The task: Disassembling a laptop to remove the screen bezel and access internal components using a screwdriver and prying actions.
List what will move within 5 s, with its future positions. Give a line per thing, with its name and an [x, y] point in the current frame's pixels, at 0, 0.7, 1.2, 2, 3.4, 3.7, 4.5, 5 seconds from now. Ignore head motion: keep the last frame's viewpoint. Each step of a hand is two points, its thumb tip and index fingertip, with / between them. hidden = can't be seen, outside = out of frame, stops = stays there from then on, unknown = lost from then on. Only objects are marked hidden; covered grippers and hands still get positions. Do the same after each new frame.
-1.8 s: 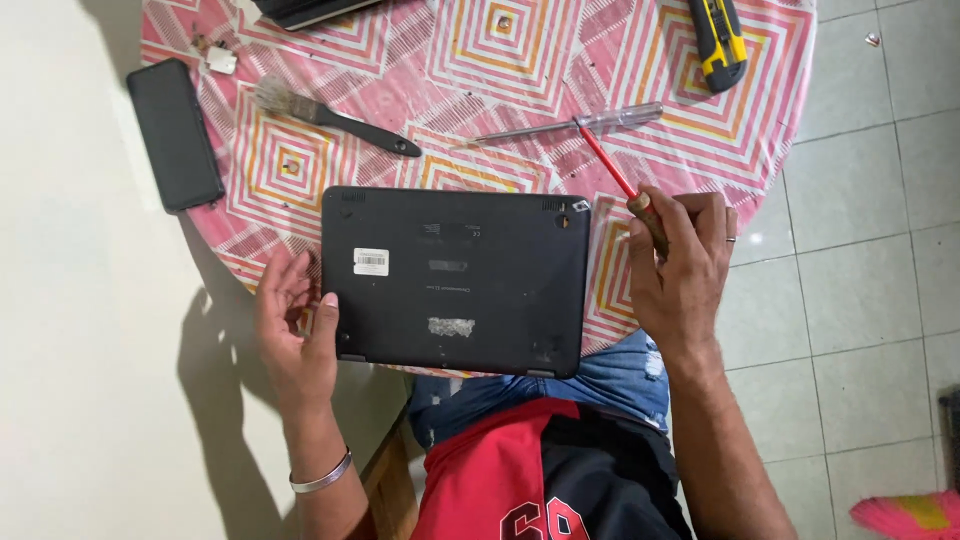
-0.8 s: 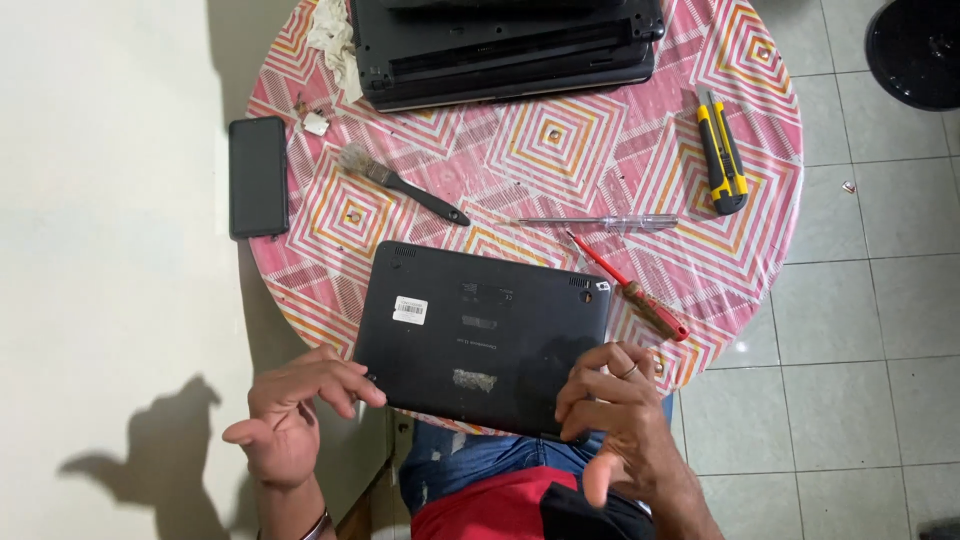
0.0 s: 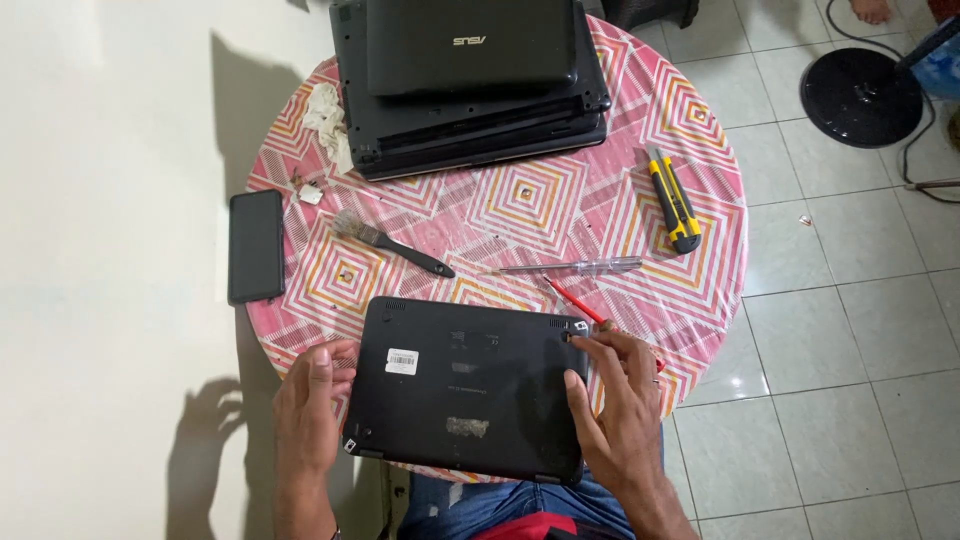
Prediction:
black Dell laptop with barcode sticker: [468, 388] [470, 391] [479, 383] [378, 462] [439, 386] [448, 398] [412, 423] [403, 413]
red screwdriver with brown handle: [598, 320] [598, 320] [598, 320] [598, 320] [610, 280] [624, 267] [652, 283] [652, 283]
clear-handled screwdriver: [570, 267] [570, 267] [570, 267] [570, 267] [595, 264] [608, 233] [619, 235] [619, 235]
black-handled paintbrush: [393, 246] [393, 246] [393, 246] [393, 246] [393, 246] [393, 246] [380, 239] [527, 248]
left hand: [316, 353]/[351, 347] [378, 347]/[358, 330] [335, 367]/[320, 345] [189, 443]/[255, 446] [348, 432]/[339, 420] [361, 425]/[374, 413] [325, 458]/[345, 439] [300, 442]/[329, 410]
right hand: [571, 375]/[572, 343] [566, 384]/[594, 329] [565, 394]/[621, 336] outside/[472, 481] [602, 298]/[610, 267] [622, 274]/[624, 246] [408, 279]/[390, 239] [534, 277]/[536, 251]

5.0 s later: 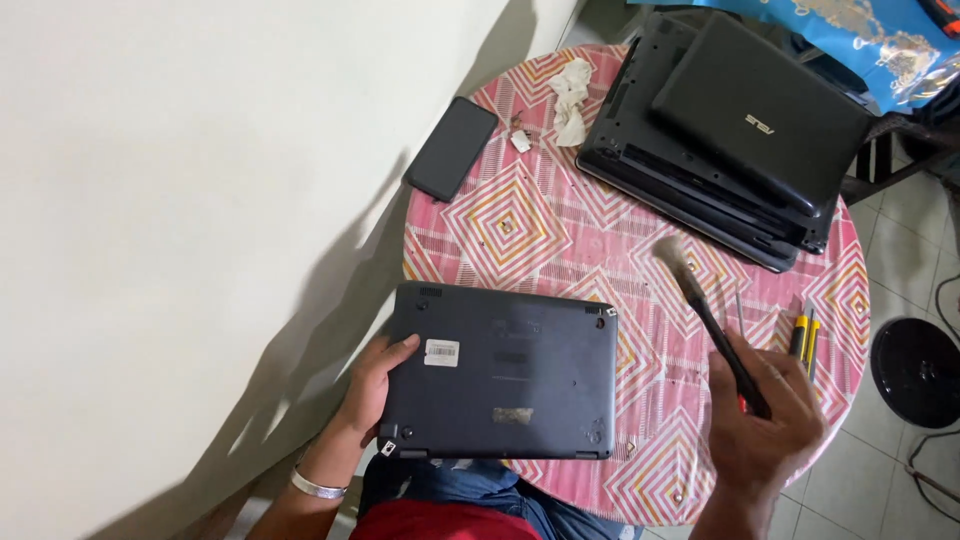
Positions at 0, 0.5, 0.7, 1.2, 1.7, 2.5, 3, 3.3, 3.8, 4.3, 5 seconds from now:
black Dell laptop with barcode sticker: [502, 372] [534, 372] [533, 374] [535, 370] [533, 368] [540, 366] [533, 368] [502, 351] [523, 333] [569, 338] [587, 334]
black-handled paintbrush: [708, 320] [510, 473] [749, 427] [765, 452] [745, 502] [507, 403] [555, 395] [747, 384] [729, 388] [716, 372] [716, 372]
left hand: [413, 336]/[438, 325] [448, 333]/[466, 326] [451, 334]/[469, 330] [455, 332]/[475, 336] [457, 329]/[469, 334] [410, 312]/[452, 312] [411, 320]/[437, 310] [403, 331]/[403, 303] [451, 282]/[428, 304] [491, 288]/[466, 270] [768, 103]/[701, 37]
right hand: [717, 349]/[740, 332] [525, 498]/[516, 478] [759, 443]/[754, 429] [759, 466]/[754, 450] [728, 516]/[713, 501] [512, 435]/[490, 430] [550, 416]/[527, 418] [700, 419]/[698, 401] [683, 437]/[688, 411] [654, 416]/[669, 382] [597, 404]/[652, 362]

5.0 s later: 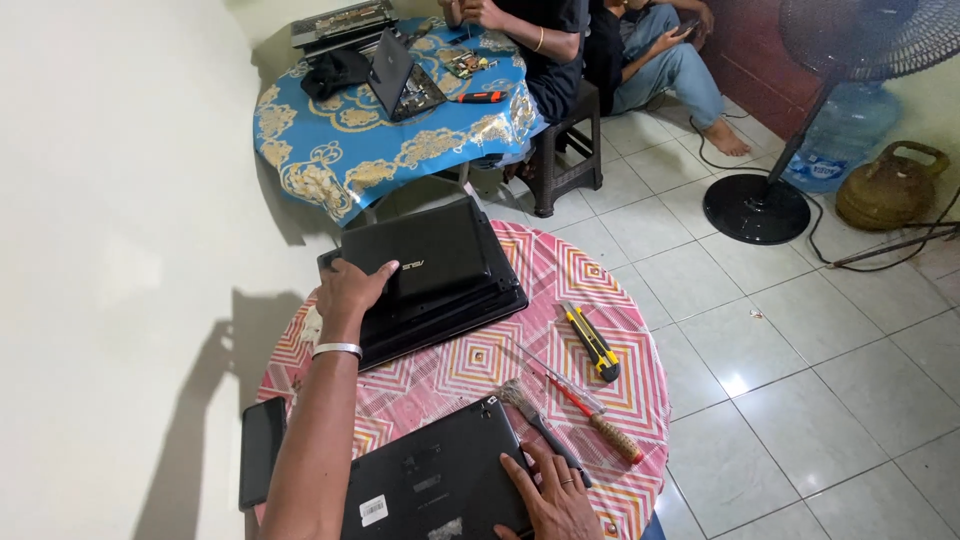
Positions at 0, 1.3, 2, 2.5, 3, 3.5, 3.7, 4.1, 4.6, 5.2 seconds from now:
black Dell laptop with barcode sticker: [438, 483] [475, 502] [476, 531] [575, 481] [559, 355] [413, 259] [403, 264] [413, 260] [411, 263] [408, 267]
glossy black ASUS netbook: [415, 258] [336, 523] [366, 523] [347, 522] [376, 527] [381, 521] stops
left hand: [394, 262]/[334, 263] outside outside outside outside [303, 538]/[312, 538] [310, 532]/outside [317, 532]/outside stops
right hand: [488, 527]/[503, 449] [503, 474]/[526, 428] [483, 478]/[501, 470] [642, 460]/[660, 449] [636, 347]/[642, 337] [461, 226]/[474, 225] [446, 225]/[459, 223] [451, 224]/[470, 234] [441, 234]/[481, 207] [415, 302]/[424, 238]

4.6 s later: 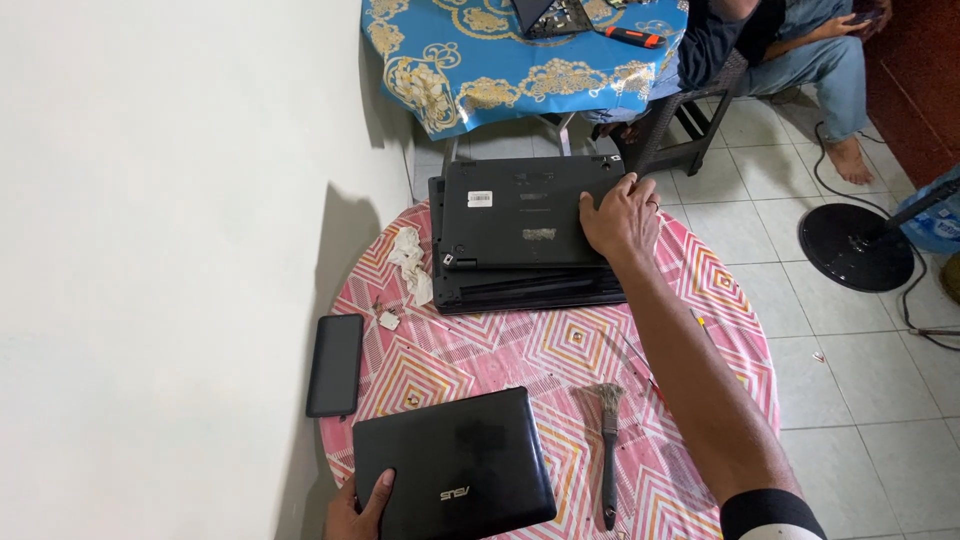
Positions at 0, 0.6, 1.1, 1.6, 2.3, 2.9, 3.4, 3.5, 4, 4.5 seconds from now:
black-handled paintbrush: [609, 451] [609, 451] [609, 451] [609, 451] [619, 482] [621, 488] [633, 499] [634, 497] [635, 484] [628, 461]
glossy black ASUS netbook: [451, 469] [455, 471] [460, 467] [472, 465] [475, 468] [479, 467] [479, 471] [479, 470] [481, 464] [482, 457]
left hand: [390, 465]/[384, 475] [392, 470]/[390, 474] [401, 469]/[373, 489] [413, 478]/[382, 482] [413, 467]/[376, 441] [407, 465]/[379, 438] [398, 465]/[378, 440] [398, 464]/[379, 439] [399, 455]/[382, 432] [401, 447]/[381, 427]
right hand: [584, 193]/[636, 174] [570, 272]/[594, 199] unknown

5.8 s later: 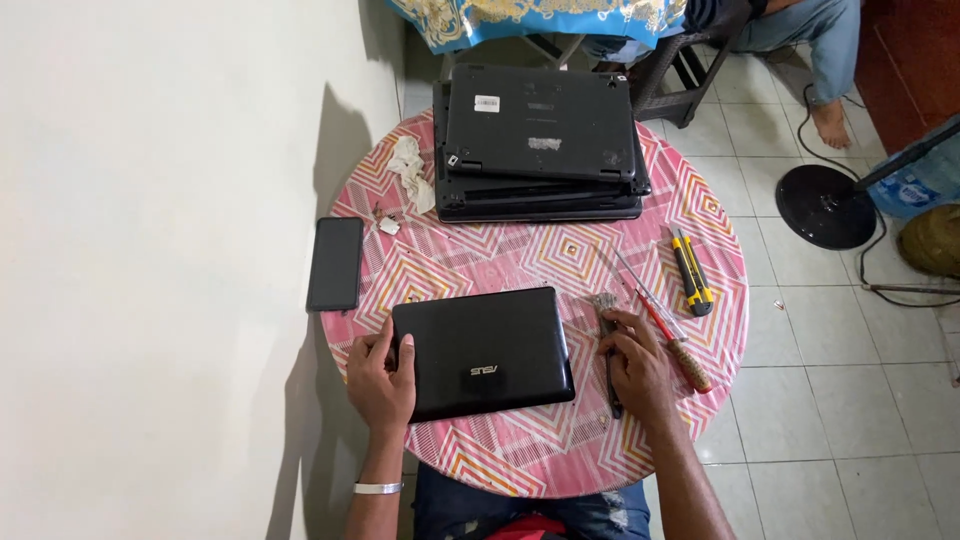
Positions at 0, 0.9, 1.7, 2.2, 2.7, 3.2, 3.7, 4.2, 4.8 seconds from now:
black-handled paintbrush: [609, 353] [645, 343] [624, 313] stops
glossy black ASUS netbook: [482, 354] [488, 351] [489, 349] [520, 343] [524, 383] [499, 412] [493, 404] [457, 408] [465, 393]
left hand: [408, 335]/[392, 318] [416, 334]/[399, 315] [422, 334]/[396, 316] [442, 329]/[418, 325] [421, 359]/[410, 361] [429, 375]/[412, 345] [420, 354]/[405, 335] [366, 370]/[360, 348] [386, 367]/[391, 363]
right hand: [618, 350]/[602, 349] [614, 350]/[611, 349] [557, 359]/[568, 327] [603, 360]/[605, 344] [609, 418]/[583, 377] [579, 514]/[535, 438] [591, 487]/[568, 463] [532, 433]/[518, 373] [549, 398]/[527, 361]

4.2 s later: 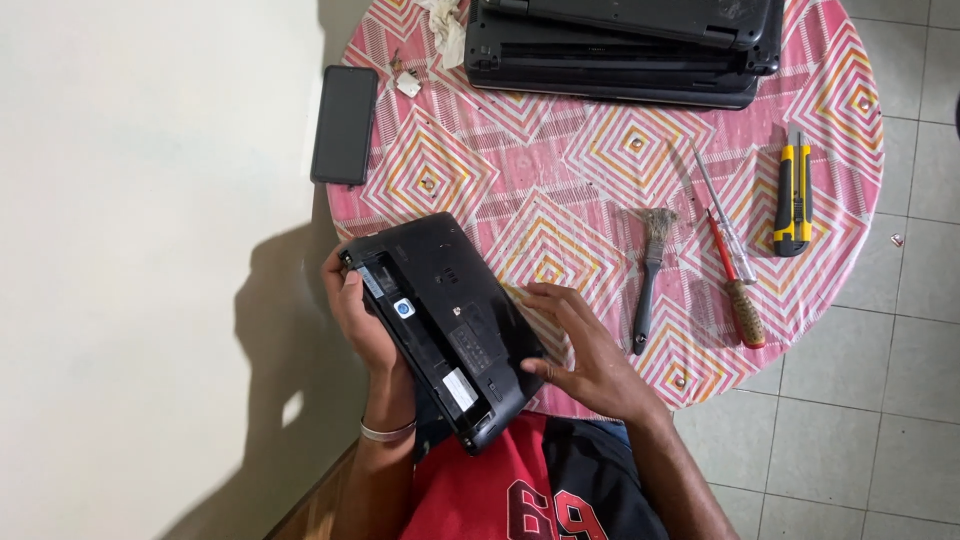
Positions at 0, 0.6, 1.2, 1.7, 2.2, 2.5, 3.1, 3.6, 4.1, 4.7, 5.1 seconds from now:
glossy black ASUS netbook: [442, 330] [458, 312] [543, 275] [551, 275] [540, 276] [532, 276] [514, 274] [508, 274] [506, 276] [517, 266] [525, 240]
left hand: [348, 272]/[349, 245] [379, 268]/[386, 264] [486, 247]/[456, 204] [575, 300]/[525, 224] [550, 298]/[512, 226] [507, 297]/[502, 221] [410, 294]/[431, 247] [384, 286]/[403, 279] [378, 284]/[393, 278] [403, 281]/[400, 275] [413, 286]/[420, 286]
right hand: [518, 374]/[518, 304] [548, 339]/[534, 290] [602, 321]/[586, 267] [556, 337]/[572, 248] [554, 336]/[561, 242] [562, 340]/[568, 243] [617, 338]/[603, 253] [640, 332]/[625, 262] [639, 327]/[624, 281] [650, 302]/[634, 279] [686, 280]/[684, 241]

